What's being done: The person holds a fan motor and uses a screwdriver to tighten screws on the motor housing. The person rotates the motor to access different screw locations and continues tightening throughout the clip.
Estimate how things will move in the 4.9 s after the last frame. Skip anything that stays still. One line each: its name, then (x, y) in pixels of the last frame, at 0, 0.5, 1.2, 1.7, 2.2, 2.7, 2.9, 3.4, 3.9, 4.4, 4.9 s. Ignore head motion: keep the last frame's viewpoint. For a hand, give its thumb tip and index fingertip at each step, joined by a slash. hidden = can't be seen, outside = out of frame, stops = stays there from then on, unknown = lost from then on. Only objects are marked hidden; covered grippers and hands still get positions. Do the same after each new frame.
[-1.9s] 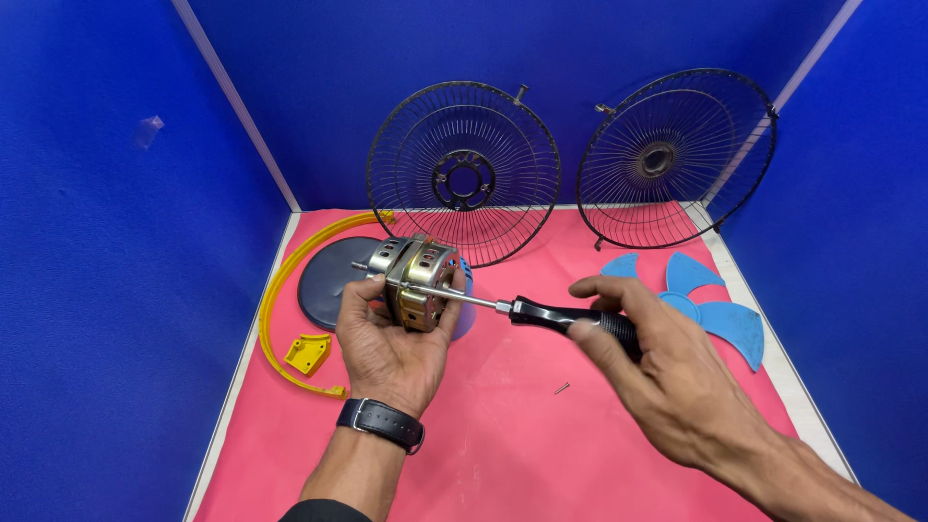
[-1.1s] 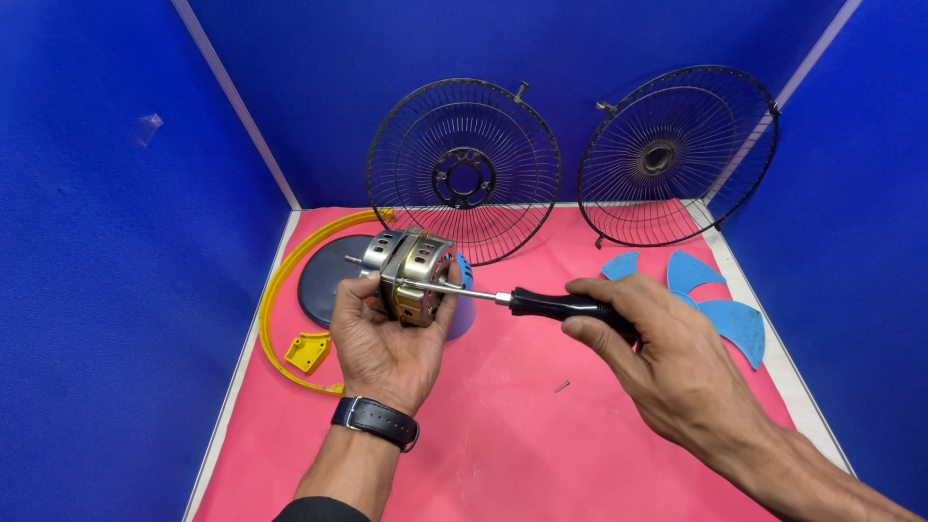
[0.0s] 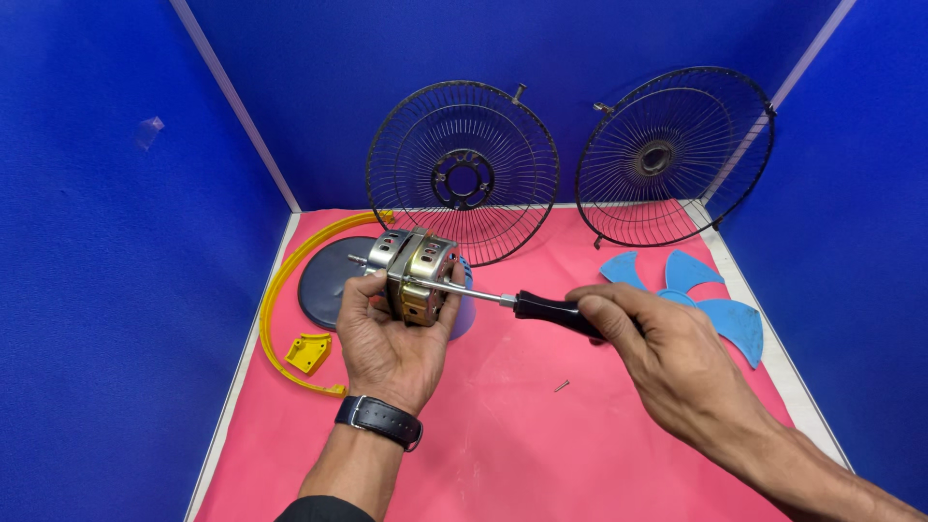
metal fan motor: (413, 274) (413, 274) (415, 272) (411, 273) (412, 279) (416, 286) (417, 288) (414, 286) (416, 282) (428, 279) (433, 260)
black-handled screwdriver: (528, 304) (525, 312) (532, 310) (529, 311) (527, 316) (531, 317) (533, 308) (534, 311) (536, 309) (544, 314) (548, 302)
left hand: (380, 267)/(402, 255) (380, 267)/(400, 256) (383, 272)/(400, 249) (383, 270)/(397, 249) (382, 275)/(398, 257) (387, 281)/(402, 266) (388, 282)/(403, 266) (388, 280)/(400, 265) (391, 277)/(403, 260) (405, 270)/(414, 253) (411, 251)/(425, 235)
right hand: (581, 302)/(568, 294) (586, 321)/(567, 314) (587, 332)/(579, 311) (579, 345)/(585, 301) (575, 355)/(584, 306) (582, 338)/(591, 307) (579, 340)/(590, 297) (586, 348)/(603, 306) (588, 345)/(598, 304) (592, 358)/(608, 319) (582, 346)/(610, 303)

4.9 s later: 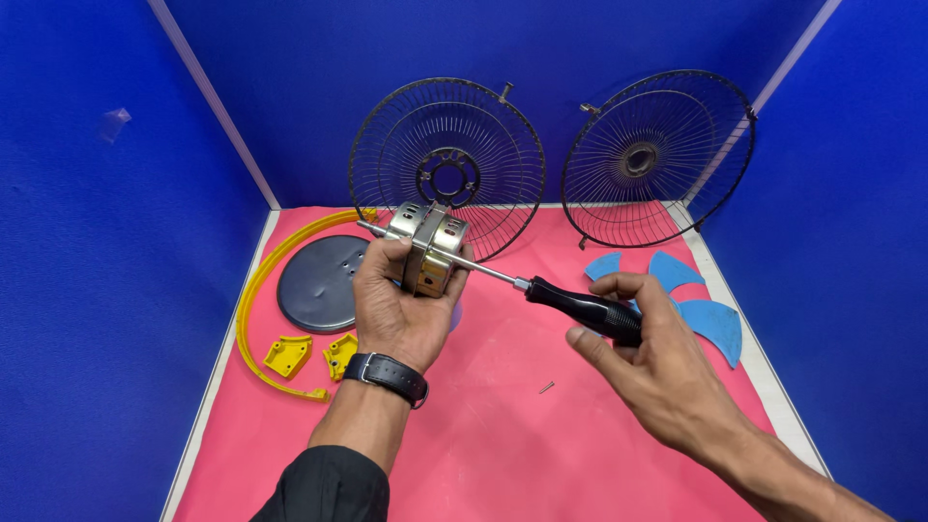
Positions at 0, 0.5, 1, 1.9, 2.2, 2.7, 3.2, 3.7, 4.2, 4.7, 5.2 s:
black-handled screwdriver: (538, 290) (536, 298) (555, 270) (544, 299) (542, 309) (542, 299) (539, 304) (532, 305) stops
right hand: (572, 333)/(598, 291) (590, 303)/(591, 329) (603, 298)/(607, 265) (579, 337)/(596, 305) (602, 312)/(583, 328) (593, 291)/(573, 310) (576, 347)/(595, 313) (564, 350)/(582, 310) (575, 343)/(590, 315) (581, 321)/(579, 326) (581, 317)/(586, 345)

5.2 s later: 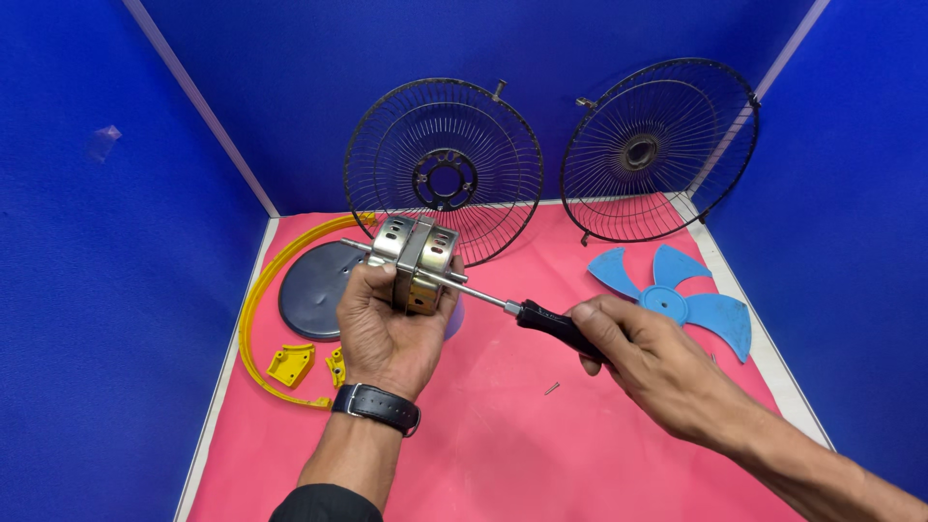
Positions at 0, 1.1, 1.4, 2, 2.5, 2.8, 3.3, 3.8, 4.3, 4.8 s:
black-handled screwdriver: (529, 315) (529, 291) (531, 312) (531, 318) (542, 298) (531, 314) (532, 315) (526, 306) (529, 327) (558, 321)
right hand: (578, 319)/(585, 347) (570, 323)/(581, 289) (576, 298)/(595, 343) (582, 323)/(599, 356) (581, 324)/(579, 292) (562, 359)/(581, 330) (577, 314)/(584, 350) (553, 341)/(554, 312) (564, 321)/(548, 364) (570, 345)/(575, 329)

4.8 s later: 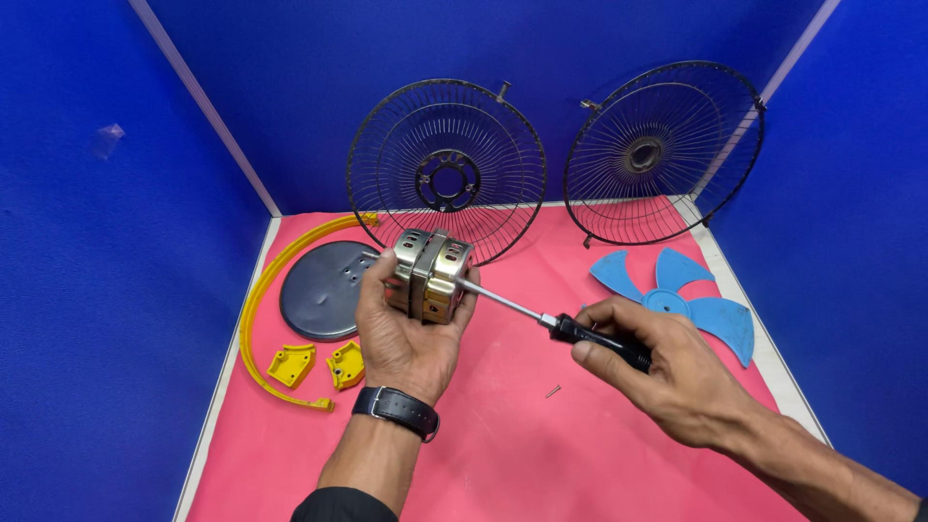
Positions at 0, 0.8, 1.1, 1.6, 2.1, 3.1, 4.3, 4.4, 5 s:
metal fan motor: (429, 274) (510, 278) (524, 288) (533, 297) (538, 303) (640, 312) (565, 287) (552, 285) (512, 284)
black-handled screwdriver: (560, 326) (560, 253) (570, 263) (576, 277) (649, 307) (761, 344) (664, 262) (653, 257) (601, 251)
small silver screw: hidden hidden hidden hidden hidden hidden (622, 282) (608, 276) (559, 277)
left hand: (388, 254)/(409, 251) (471, 251)/(491, 251) (479, 260)/(507, 263) (508, 268)/(515, 284) (479, 277)/(535, 282) (596, 270)/(629, 288) (528, 267)/(564, 260) (512, 263)/(551, 256) (452, 259)/(507, 253)
right hand: (572, 350)/(576, 334) (530, 263)/(536, 276) (530, 295)/(548, 294) (536, 306)/(553, 303) (630, 326)/(623, 329) (748, 361)/(764, 369) (643, 288)/(631, 291) (627, 286)/(619, 283) (574, 281)/(572, 286)

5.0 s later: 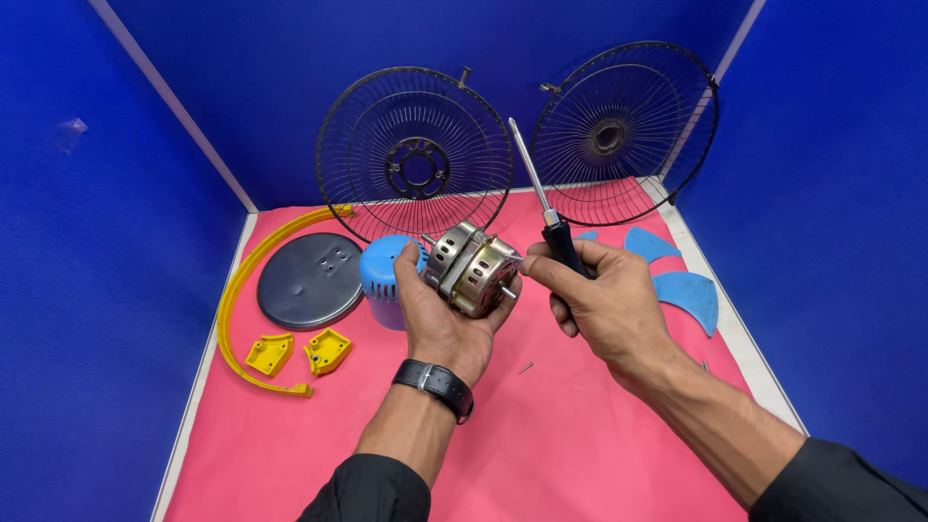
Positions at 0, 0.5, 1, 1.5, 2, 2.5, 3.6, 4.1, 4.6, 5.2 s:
metal fan motor: (471, 270) (470, 273) (470, 276) (476, 280) (482, 282) (483, 286) (482, 282) (478, 280) (475, 289) (567, 318)
black-handled screwdriver: (555, 232) (546, 226) (527, 246) (530, 254) (529, 255) (532, 263) (537, 250) (533, 254) (584, 260) (712, 327)
left hand: (408, 246)/(466, 239) (404, 246)/(465, 244) (417, 237)/(475, 249) (439, 237)/(473, 251) (452, 243)/(472, 255) (454, 243)/(474, 257) (501, 259)/(502, 259) (478, 246)/(481, 251) (470, 262)/(466, 264) (568, 292)/(550, 298)
right hand: (529, 262)/(529, 268) (526, 257)/(522, 258) (520, 279)/(520, 275) (521, 288)/(523, 278) (520, 286)/(524, 278) (523, 294)/(521, 284) (512, 278)/(511, 274) (513, 286)/(509, 269) (556, 283)/(558, 287) (696, 348)/(699, 348)

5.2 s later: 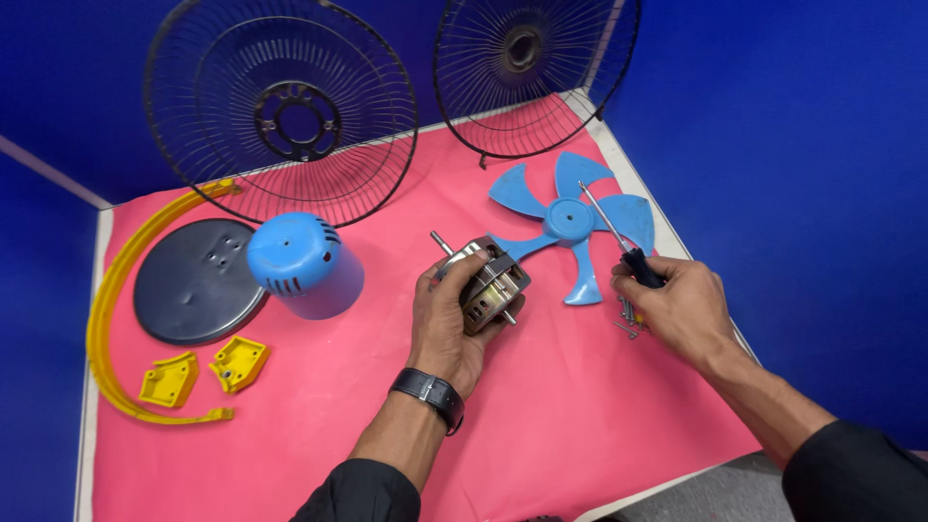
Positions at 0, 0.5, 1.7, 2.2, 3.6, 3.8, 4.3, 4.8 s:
metal fan motor: (483, 283) (555, 270) (470, 291) (424, 276) (434, 275) (432, 272) (429, 271) (419, 266)
black-handled screwdriver: (632, 257) (634, 271) (497, 212) (452, 198) (465, 211) stops
left hand: (476, 256)/(462, 261) (565, 241)/(530, 241) (454, 257)/(452, 257) (455, 310)/(387, 240) (483, 302)/(417, 235) (479, 300)/(416, 238) (480, 300)/(413, 235) (469, 294)/(403, 227)
right hand: (619, 282)/(622, 280) (627, 292)/(638, 289) (480, 244)/(481, 251) (439, 232)/(439, 242) (472, 253)/(466, 255) (472, 244)/(460, 245) (468, 252)/(460, 254) (463, 248)/(448, 241)

